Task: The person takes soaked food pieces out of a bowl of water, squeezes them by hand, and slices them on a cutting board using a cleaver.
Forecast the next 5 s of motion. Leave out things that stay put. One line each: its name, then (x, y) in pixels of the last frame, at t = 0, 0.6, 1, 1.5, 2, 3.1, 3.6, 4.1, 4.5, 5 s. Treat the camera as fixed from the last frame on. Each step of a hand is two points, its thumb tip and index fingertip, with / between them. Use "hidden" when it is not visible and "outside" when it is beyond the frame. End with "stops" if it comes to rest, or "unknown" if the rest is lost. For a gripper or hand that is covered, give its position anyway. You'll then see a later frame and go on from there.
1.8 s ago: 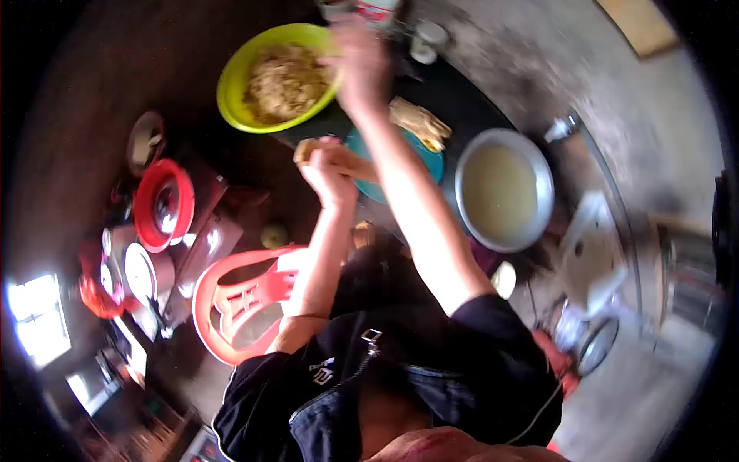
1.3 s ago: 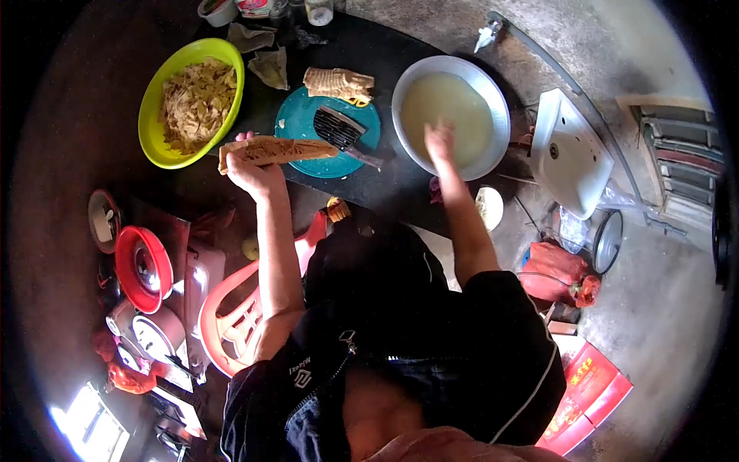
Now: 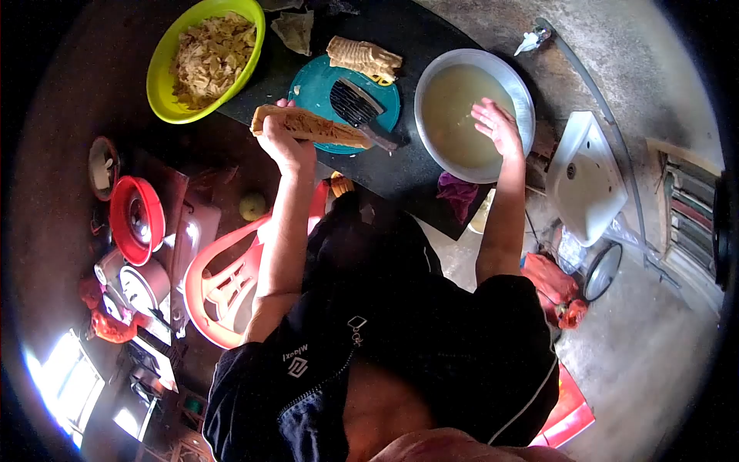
long tan soaked bamboo shoot: (312, 127) (298, 136) (310, 128) (333, 134) (344, 139) (292, 158) (291, 146) (333, 149) (349, 128) (346, 137)
black ridged cleaver: (360, 110) (360, 110) (360, 110) (360, 110) (360, 110) (360, 110) (360, 110) (370, 109) (380, 114) (359, 122)
left hand: (276, 114)/(275, 108) (261, 124)/(266, 118) (272, 111)/(275, 105) (298, 115)/(298, 108) (308, 122)/(310, 116) (258, 154)/(269, 147) (255, 138)/(263, 133) (316, 105)/(310, 112) (356, 131)/(343, 112) (351, 133)/(347, 114)
right hand: (481, 112)/(479, 107) (440, 129)/(444, 127) (441, 135)/(440, 132) (439, 119)/(433, 118) (477, 123)/(480, 128) (296, 94)/(300, 86) (266, 70)/(267, 55) (374, 125)/(378, 110) (395, 134)/(390, 131) (366, 147)/(368, 124)

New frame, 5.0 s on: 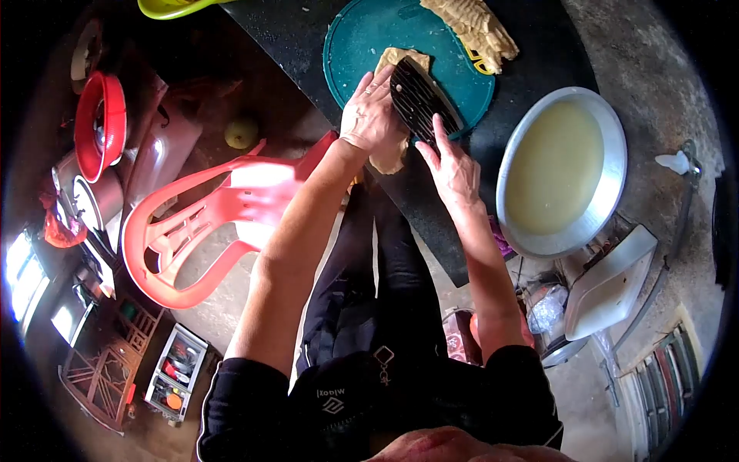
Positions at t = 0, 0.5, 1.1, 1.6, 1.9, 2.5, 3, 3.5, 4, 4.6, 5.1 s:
long tan soaked bamboo shoot: (395, 115) (395, 130) (405, 126) (404, 131) (399, 125) (401, 131) (397, 126) stops
black ridged cleaver: (424, 104) (402, 72) (425, 62) (389, 61) (423, 95) (416, 79) (428, 107) (425, 106) (419, 94) (418, 82) (417, 51)
left hand: (404, 114)/(411, 84) (405, 111)/(408, 84) (406, 107)/(408, 86) (397, 120)/(401, 100) (404, 112)/(405, 98) (400, 118)/(409, 98) (394, 117)/(395, 105) (393, 119)/(393, 110) (394, 116)/(391, 107) (400, 110)/(399, 95) (396, 109)/(400, 97)
right hand: (418, 145)/(436, 115) (404, 112)/(418, 81) (419, 96)/(440, 72) (394, 105)/(413, 72) (419, 129)/(438, 98) (419, 113)/(436, 83) (422, 135)/(436, 104) (416, 139)/(434, 106) (414, 128)/(430, 95) (417, 117)/(432, 85) (422, 83)/(436, 57)

